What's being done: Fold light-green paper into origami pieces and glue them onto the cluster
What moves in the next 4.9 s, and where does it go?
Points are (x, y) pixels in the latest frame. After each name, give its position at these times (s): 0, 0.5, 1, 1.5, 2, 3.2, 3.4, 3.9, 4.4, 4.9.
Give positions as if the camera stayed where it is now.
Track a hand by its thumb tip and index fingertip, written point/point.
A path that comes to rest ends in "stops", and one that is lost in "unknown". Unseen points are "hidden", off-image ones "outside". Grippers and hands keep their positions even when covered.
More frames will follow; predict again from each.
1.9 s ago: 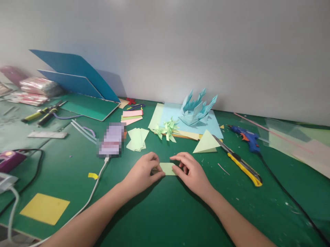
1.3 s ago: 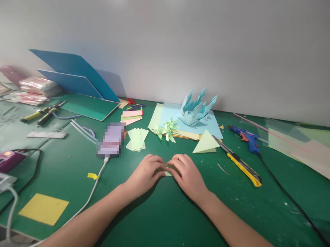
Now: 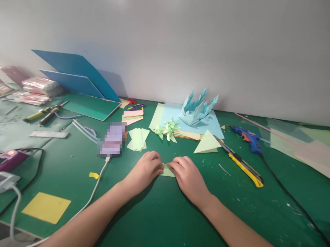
left hand: (160, 168)/(162, 171) (160, 168)/(163, 173) (160, 168)/(165, 170) (161, 168)/(165, 172) (162, 168)/(164, 175) (163, 170)/(161, 178) (162, 170)/(161, 178) (161, 171)/(160, 177) (158, 171)/(159, 170) (151, 163)/(159, 165)
right hand: (171, 166)/(166, 169) (171, 167)/(168, 171) (171, 170)/(168, 173) (177, 168)/(172, 172) (172, 170)/(169, 174) (174, 172)/(170, 177) (176, 171)/(169, 174) (184, 166)/(178, 175) (169, 176)/(163, 173) (169, 174)/(164, 173)

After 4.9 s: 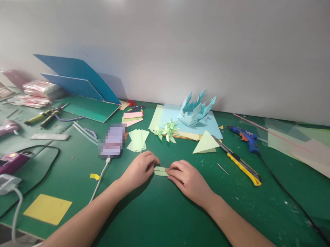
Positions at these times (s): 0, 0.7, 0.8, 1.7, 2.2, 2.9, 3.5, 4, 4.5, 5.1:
light-green folded paper strip: (163, 172) (171, 166) (172, 165) (177, 161) (178, 165) (176, 166) (176, 166) (176, 162) (174, 162) (172, 163)
left hand: (152, 164)/(160, 165) (166, 165)/(168, 170) (168, 166)/(171, 172) (176, 159)/(174, 170) (176, 159)/(175, 169) (179, 164)/(173, 170) (179, 163)/(174, 171) (177, 161)/(173, 167) (177, 160)/(175, 162) (176, 166)/(177, 166)
right hand: (170, 174)/(164, 173) (176, 163)/(172, 165) (177, 162)/(173, 164) (177, 164)/(175, 154) (180, 163)/(178, 161) (176, 165)/(177, 164) (177, 166)/(174, 165) (178, 162)/(180, 158) (178, 164)/(177, 168) (177, 166)/(176, 170)

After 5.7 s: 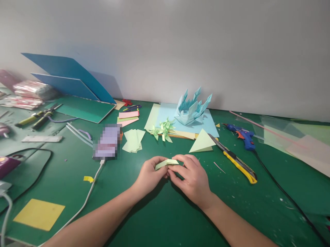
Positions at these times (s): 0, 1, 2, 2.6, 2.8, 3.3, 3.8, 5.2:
left hand: (168, 167)/(170, 164) (171, 160)/(172, 164) (171, 158)/(169, 161) (171, 165)/(170, 163) (171, 164)/(168, 165) (169, 165)/(167, 166) (170, 162)/(166, 167) (170, 162)/(166, 167)
right hand: (172, 168)/(168, 169) (180, 163)/(173, 161) (176, 169)/(168, 166) (169, 167)/(170, 166) (169, 168)/(169, 168) (171, 167)/(169, 169) (171, 167)/(170, 169) (172, 166)/(172, 171)

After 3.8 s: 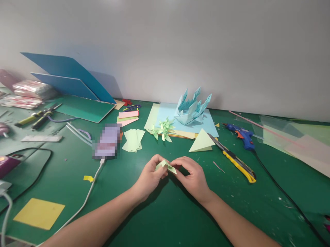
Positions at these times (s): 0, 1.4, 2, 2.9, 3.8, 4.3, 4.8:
left hand: (170, 162)/(166, 167) (170, 161)/(166, 167) (170, 165)/(167, 169) (171, 169)/(167, 167) (172, 170)/(168, 165) (174, 166)/(168, 161) (175, 167)/(168, 160)
right hand: (170, 166)/(169, 169) (172, 165)/(172, 171) (173, 165)/(173, 170) (173, 163)/(172, 170) (176, 169)/(173, 170) (175, 172)/(173, 171) (170, 165)/(172, 164)

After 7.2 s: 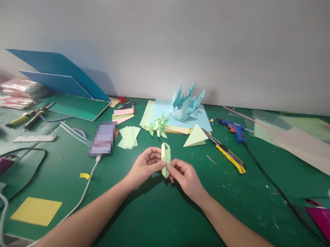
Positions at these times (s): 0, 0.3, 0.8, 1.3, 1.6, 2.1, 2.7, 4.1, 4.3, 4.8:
left hand: (168, 163)/(162, 154) (169, 164)/(162, 154) (168, 163)/(165, 159) (170, 166)/(165, 163) (171, 169)/(165, 165) (171, 168)/(162, 161) (170, 164)/(159, 158) (170, 160)/(166, 162) (169, 158)/(164, 164) (170, 161)/(164, 165)
right hand: (166, 165)/(170, 174) (167, 165)/(170, 174) (168, 164)/(169, 167) (167, 166)/(169, 167) (167, 167)/(174, 172) (169, 164)/(175, 172) (166, 163)/(169, 169) (169, 162)/(170, 160) (168, 163)/(168, 161) (168, 162)/(167, 163)

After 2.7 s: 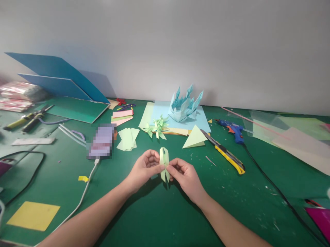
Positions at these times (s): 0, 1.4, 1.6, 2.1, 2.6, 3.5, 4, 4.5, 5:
left hand: (169, 166)/(159, 160) (169, 162)/(165, 164) (168, 160)/(163, 166) (169, 163)/(163, 167) (168, 163)/(164, 169) (171, 165)/(165, 170) (167, 159)/(161, 164) (167, 160)/(161, 160) (167, 163)/(166, 162)
right hand: (165, 165)/(169, 171) (169, 164)/(169, 162) (167, 165)/(167, 163) (167, 164)/(166, 165) (165, 166)/(167, 166) (166, 165)/(167, 167) (167, 165)/(170, 163) (167, 167)/(168, 172) (166, 168)/(161, 171)

